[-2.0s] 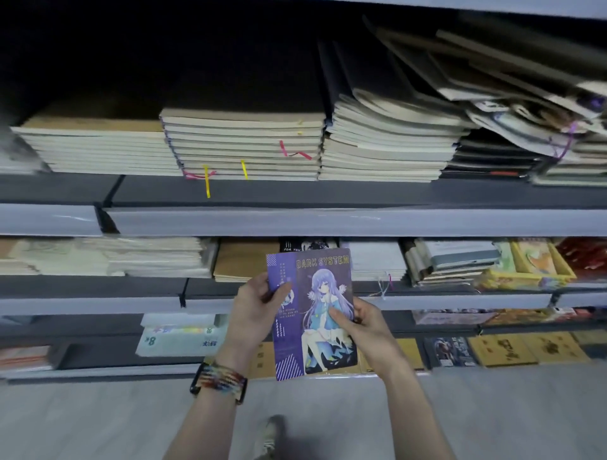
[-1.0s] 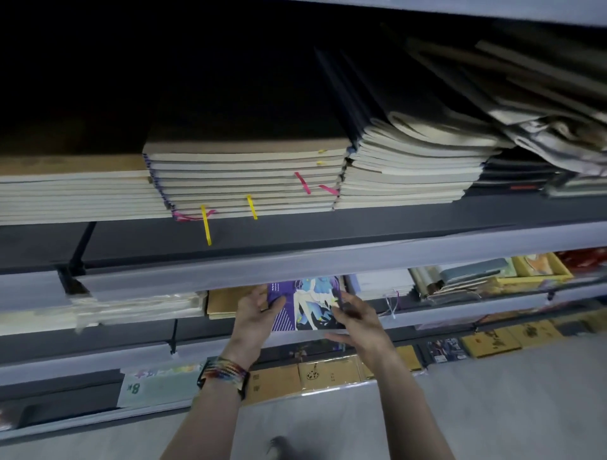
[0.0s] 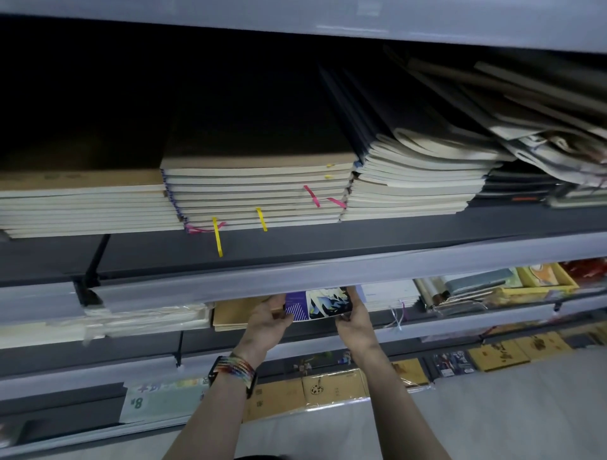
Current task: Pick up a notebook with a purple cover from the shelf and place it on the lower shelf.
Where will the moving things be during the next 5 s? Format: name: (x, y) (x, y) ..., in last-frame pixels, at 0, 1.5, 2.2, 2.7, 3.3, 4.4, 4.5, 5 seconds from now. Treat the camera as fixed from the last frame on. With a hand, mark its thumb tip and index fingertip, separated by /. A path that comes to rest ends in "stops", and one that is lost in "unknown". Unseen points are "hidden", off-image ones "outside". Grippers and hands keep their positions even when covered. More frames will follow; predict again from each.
left hand: (294, 315)/(291, 296) (294, 321)/(291, 300) (297, 321)/(296, 300) (296, 322)/(293, 300) (292, 325)/(296, 306) (290, 335)/(300, 316) (291, 336)/(297, 314) (294, 336)/(295, 315)
right hand: (332, 318)/(336, 288) (335, 327)/(350, 299) (340, 326)/(352, 291) (343, 326)/(354, 290) (343, 328)/(356, 296) (348, 328)/(354, 306) (348, 329)/(351, 310) (342, 325)/(343, 313)

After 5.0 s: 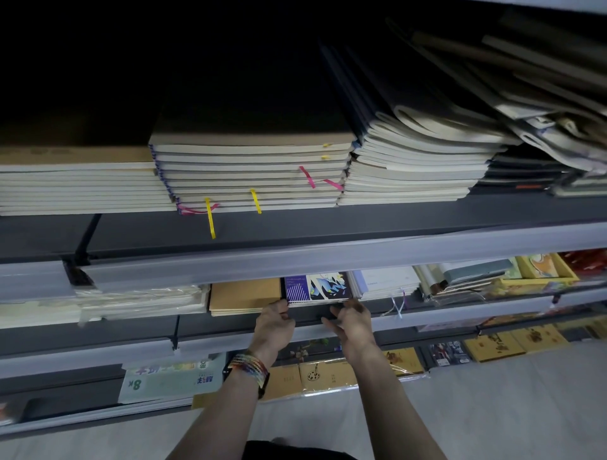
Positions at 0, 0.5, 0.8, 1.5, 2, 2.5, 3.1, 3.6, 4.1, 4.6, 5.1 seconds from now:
purple anime-cover notebook: (316, 286) (316, 286) (316, 287) (317, 286) (318, 287) (318, 287) (318, 286) (318, 286) (331, 287) stops
left hand: (290, 322)/(291, 301) (293, 322)/(286, 301) (292, 319)/(289, 293) (294, 317)/(287, 297) (292, 309)/(295, 314) (288, 311)/(295, 321) (291, 319)/(300, 306) (293, 318)/(298, 303) (316, 307)/(304, 291) (383, 302)/(373, 284) (488, 292)/(468, 265)
right hand: (338, 312)/(340, 301) (333, 313)/(336, 296) (342, 306)/(344, 292) (339, 305)/(343, 293) (339, 305)/(341, 298) (340, 305)/(343, 298) (347, 308)/(344, 296) (346, 311)/(342, 298) (370, 311)/(369, 296) (457, 305)/(453, 289) (599, 298)/(589, 275)

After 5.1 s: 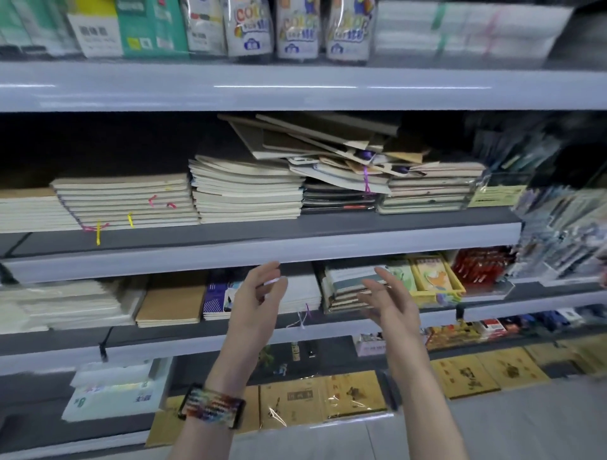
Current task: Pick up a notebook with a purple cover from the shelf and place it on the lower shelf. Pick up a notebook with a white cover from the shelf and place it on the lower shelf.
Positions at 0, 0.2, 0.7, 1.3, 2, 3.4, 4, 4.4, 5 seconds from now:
white notebook with blue print: (332, 126) (332, 126) (332, 126) (332, 126) (357, 151) (367, 161) (381, 215) (410, 239) (381, 262)
left hand: (282, 276)/(278, 260) (297, 269)/(292, 250) (297, 199)/(293, 177) (300, 141)/(288, 128) (312, 128)/(294, 135) (320, 154)/(298, 128) (322, 206)/(306, 188) (352, 240)/(339, 229) (325, 267)/(302, 239)
right hand: (370, 280)/(372, 266) (395, 275)/(394, 259) (418, 214)/(415, 196) (415, 154)/(417, 133) (399, 143)/(397, 135) (402, 179)/(406, 162) (457, 254)/(455, 217) (499, 268)/(489, 235) (481, 251)/(450, 248)

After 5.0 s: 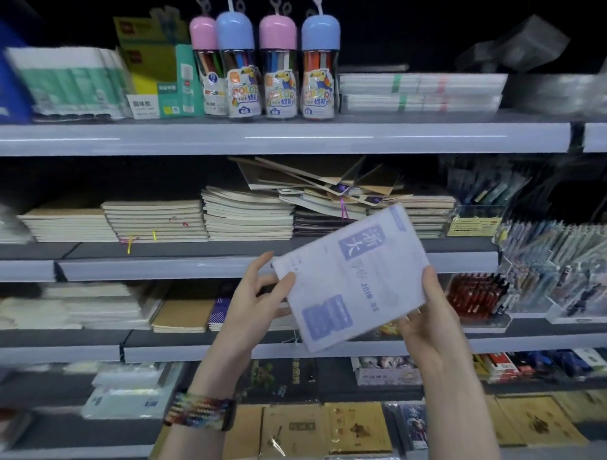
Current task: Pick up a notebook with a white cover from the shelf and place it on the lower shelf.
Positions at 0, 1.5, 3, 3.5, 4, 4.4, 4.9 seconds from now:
white notebook with blue print: (352, 278) (272, 339) hidden hidden (277, 309) (284, 306) (286, 305)
left hand: (291, 274)/(279, 252) (247, 343)/(251, 345) unknown
right hand: (423, 267)/(404, 265) (282, 347)/(287, 335) unknown

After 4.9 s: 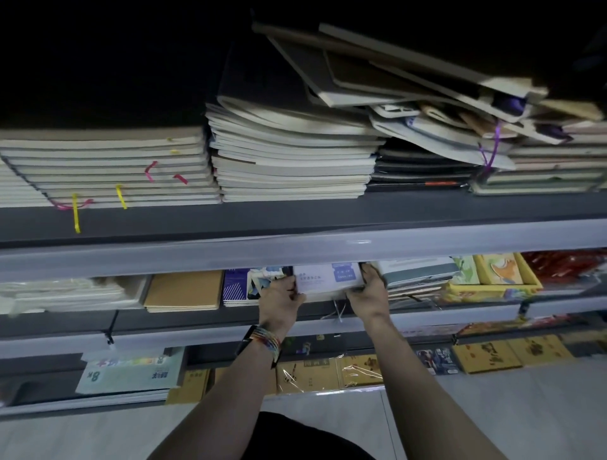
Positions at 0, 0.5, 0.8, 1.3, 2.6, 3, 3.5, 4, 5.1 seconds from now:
white notebook with blue print: (328, 276) (328, 275) (327, 275) (326, 274) (327, 274) (327, 274) (326, 274) (326, 274) (341, 279)
left hand: (307, 295)/(301, 277) (304, 295)/(298, 281) (303, 308)/(295, 288) (298, 312)/(300, 293) (302, 312)/(294, 288) (302, 311)/(299, 290) (301, 322)/(298, 295) (297, 314)/(298, 291) (318, 319)/(306, 298)
right hand: (344, 285)/(351, 267) (346, 287)/(351, 270) (347, 292)/(354, 274) (348, 298)/(357, 279) (355, 309)/(356, 292) (359, 313)/(354, 295) (356, 319)/(358, 296) (356, 322)/(355, 298) (389, 319)/(387, 291)

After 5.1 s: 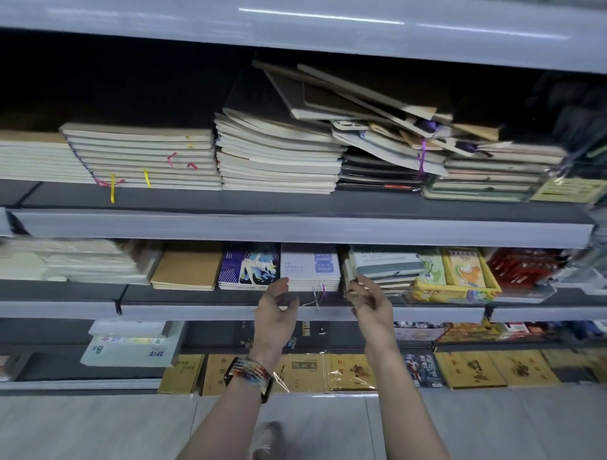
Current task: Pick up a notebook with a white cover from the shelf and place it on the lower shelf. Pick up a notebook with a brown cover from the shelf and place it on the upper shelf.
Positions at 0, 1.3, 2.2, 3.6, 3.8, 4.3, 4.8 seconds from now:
brown NoteBook with red spine: (375, 89) (375, 89) (404, 110) (429, 237) (434, 269) (375, 322) (260, 318)
left hand: (295, 297)/(287, 280) (363, 154)/(359, 110) (387, 102)/(380, 123) (467, 336)/(450, 253) (405, 302)/(373, 236) (324, 323)/(307, 299) (192, 320)/(175, 296)
right hand: (355, 301)/(356, 278) (452, 205)/(467, 174) (483, 162)/(504, 134) (468, 264)/(468, 231) (480, 299)/(479, 263) (445, 365)/(432, 318) (307, 313)/(304, 281)

